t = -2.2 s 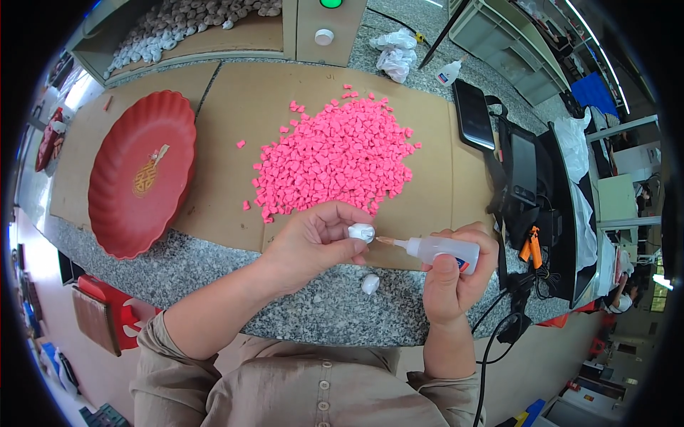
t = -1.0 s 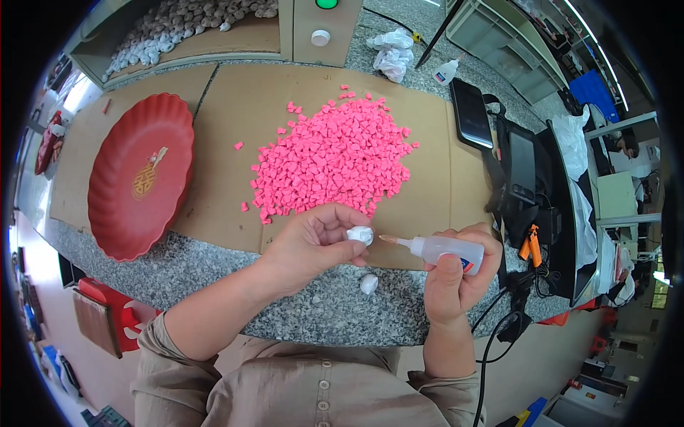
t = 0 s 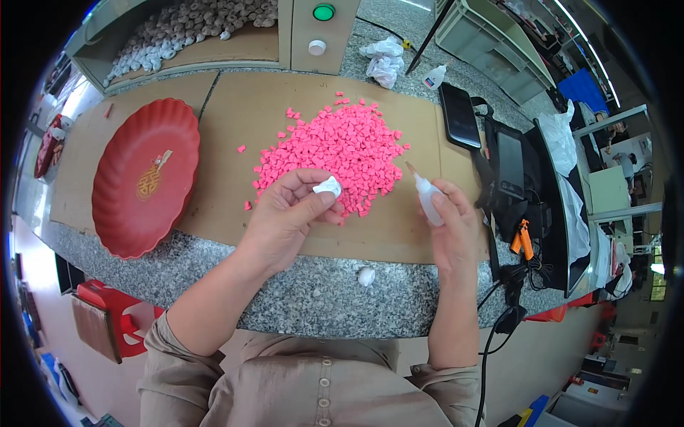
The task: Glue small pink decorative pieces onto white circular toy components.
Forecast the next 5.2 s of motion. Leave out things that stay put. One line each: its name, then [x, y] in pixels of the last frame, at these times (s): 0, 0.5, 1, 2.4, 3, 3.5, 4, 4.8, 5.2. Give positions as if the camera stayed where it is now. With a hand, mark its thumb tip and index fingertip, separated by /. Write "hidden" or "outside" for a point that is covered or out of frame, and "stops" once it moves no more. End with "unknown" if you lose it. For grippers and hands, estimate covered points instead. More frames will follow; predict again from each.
clear glue bottle: [429, 200] [422, 210] [390, 219] [397, 222] [395, 224] [393, 225] [420, 216] [420, 206] [439, 211]
white round toy component: [328, 187] [308, 166] [312, 171] [352, 219] [353, 222] [352, 225] [162, 160] [163, 178] [163, 178]
white round toy component: [366, 276] [366, 276] [366, 276] [366, 276] [366, 276] [366, 276] [366, 276] [351, 247] [343, 231]
small pink decorative piece: hidden hidden hidden [362, 222] hidden hidden hidden [168, 181] [168, 181]
left hand: [329, 197]/[333, 178] [308, 170]/[310, 154] [314, 176]/[315, 161] [352, 228]/[361, 208] [353, 223]/[361, 214] [353, 220]/[362, 215] [171, 163]/[165, 153] [366, 296]/[378, 279] [335, 204]/[362, 215]
right hand: [440, 194]/[440, 183] [430, 205]/[419, 191] [378, 222]/[374, 210] [367, 224]/[370, 215] [366, 225]/[367, 219] [362, 225]/[364, 221] [408, 204]/[411, 197] [415, 213]/[418, 196] [447, 212]/[445, 194]

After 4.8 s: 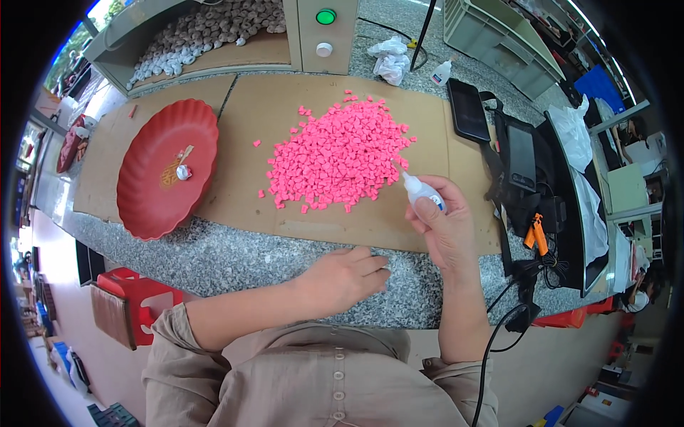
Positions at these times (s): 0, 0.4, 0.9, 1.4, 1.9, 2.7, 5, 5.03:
clear glue bottle: [423, 193] [442, 198] [425, 223] [418, 223] [419, 224] [412, 236] [434, 194] [434, 196]
white round toy component: [357, 232] [348, 216] [346, 211] [349, 215] [349, 215] [348, 212] [318, 177] [317, 176]
left hand: [373, 285]/[385, 268] [341, 191]/[368, 203] [340, 207]/[358, 201] [340, 211]/[359, 205] [342, 213]/[358, 206] [341, 213]/[355, 203] [309, 179]/[323, 165] [308, 178]/[322, 164]
right hand: [417, 199]/[421, 184] [448, 197]/[448, 182] [424, 224]/[434, 209] [410, 226]/[425, 210] [413, 225]/[427, 209] [389, 246]/[418, 219] [439, 190]/[445, 178] [437, 191]/[443, 178]

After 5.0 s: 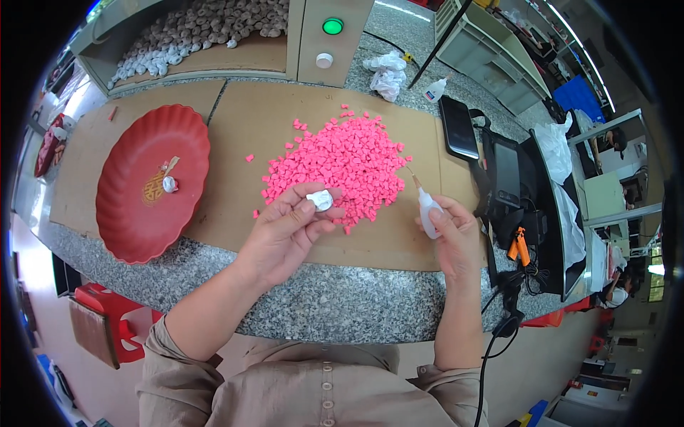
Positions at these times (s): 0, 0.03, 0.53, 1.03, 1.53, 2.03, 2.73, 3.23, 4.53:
clear glue bottle: [430, 213] [429, 216] [379, 243] [362, 237] [402, 232] [397, 241] [387, 241] [393, 241] [413, 244]
white round toy component: [320, 200] [319, 198] [306, 178] [307, 179] [331, 204] [352, 235] [345, 231] [352, 235] hidden
left hand: [309, 201]/[322, 186] [308, 200]/[321, 185] [292, 183]/[305, 166] [295, 182]/[306, 164] [321, 207]/[331, 192] [347, 241]/[359, 228] [346, 237]/[354, 227] [353, 235]/[359, 230] [261, 35]/[249, 26]
right hand: [435, 211]/[440, 198] [433, 212]/[437, 198] [362, 242]/[359, 230] [354, 238]/[355, 225] [368, 235]/[370, 226] [365, 242]/[368, 235] [357, 240]/[356, 234] [364, 243]/[365, 236] [386, 246]/[386, 243]

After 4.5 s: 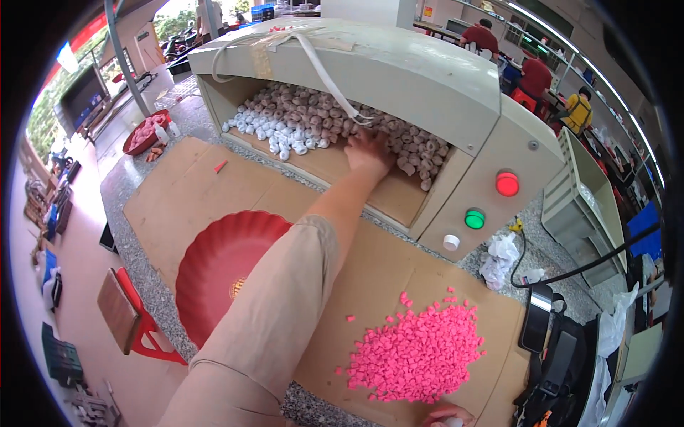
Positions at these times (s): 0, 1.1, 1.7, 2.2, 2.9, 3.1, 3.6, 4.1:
clear glue bottle: [452, 423] [452, 414] [464, 409] [440, 410] [451, 403] [469, 404] [466, 423] outside
white round toy component: hidden hidden hidden hidden outside [353, 421] [402, 398] [400, 403]
handful of white toy components: hidden [336, 145] [390, 421] outside stops
left hand: [388, 154]/[378, 137] [367, 145]/[364, 146] [388, 415]/[404, 404] outside outside outside/[355, 415] [397, 398]/[411, 386] [395, 407]/[409, 394]
right hand: [431, 419]/[431, 414] [432, 408]/[433, 402] [458, 398]/[456, 397] [438, 402]/[440, 394] [462, 397]/[460, 387] [474, 405]/[477, 390] [470, 424]/[478, 408] outside/[466, 421]

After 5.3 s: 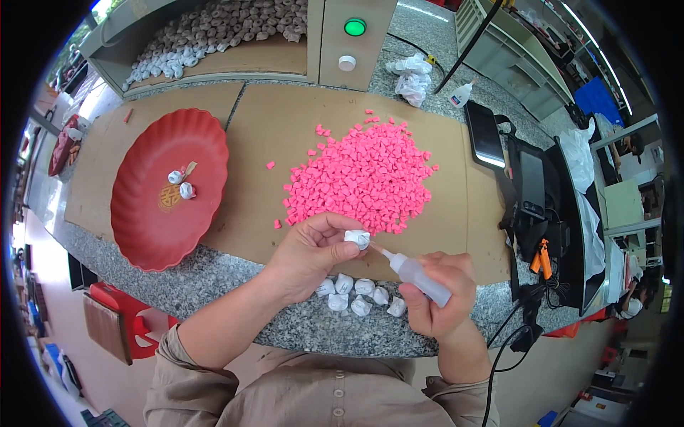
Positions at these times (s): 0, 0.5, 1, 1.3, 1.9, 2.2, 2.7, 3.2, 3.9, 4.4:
clear glue bottle: [421, 279] [431, 272] [434, 266] [433, 265] [452, 250] [453, 213] [427, 239] [433, 243] [407, 248] [406, 244]
small pink decorative piece: hidden hidden hidden hidden hidden hidden [403, 229] [403, 238] [371, 244] hidden
right hand: [394, 287]/[428, 262] [408, 278]/[440, 253] [418, 268]/[441, 247] [419, 267]/[441, 249] [446, 250]/[461, 234] [448, 213]/[458, 197] [408, 238]/[409, 233] [408, 239]/[409, 235] [380, 244]/[380, 244] [376, 240]/[375, 239]

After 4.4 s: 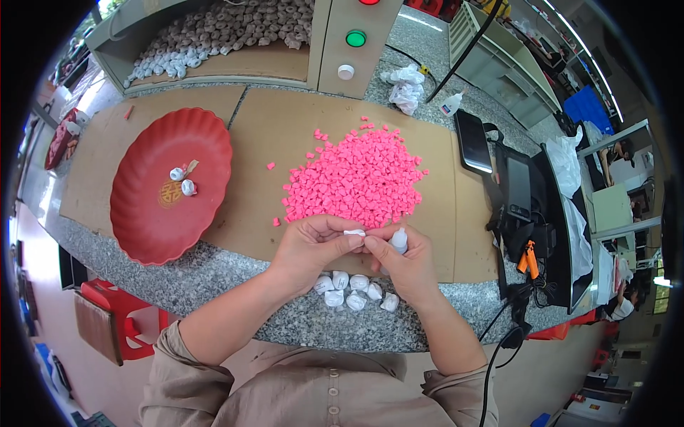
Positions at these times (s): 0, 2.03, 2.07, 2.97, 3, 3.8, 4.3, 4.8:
clear glue bottle: [399, 241] [428, 246] [429, 248] [420, 256] [421, 256] [412, 268] [418, 261] [416, 259]
white round toy component: [354, 234] [183, 232] stops
white round toy component: [323, 284] [352, 238] [351, 237] [351, 241] [352, 241] [350, 237] [350, 239] hidden
left hand: [355, 240]/[361, 231] [338, 227]/[357, 226] stops
right hand: [371, 237]/[369, 237] [422, 251]/[429, 231] [424, 252]/[431, 233] [413, 257]/[427, 240] [414, 256]/[428, 239] [394, 272]/[419, 252] [409, 261]/[427, 244] [409, 259]/[425, 241]

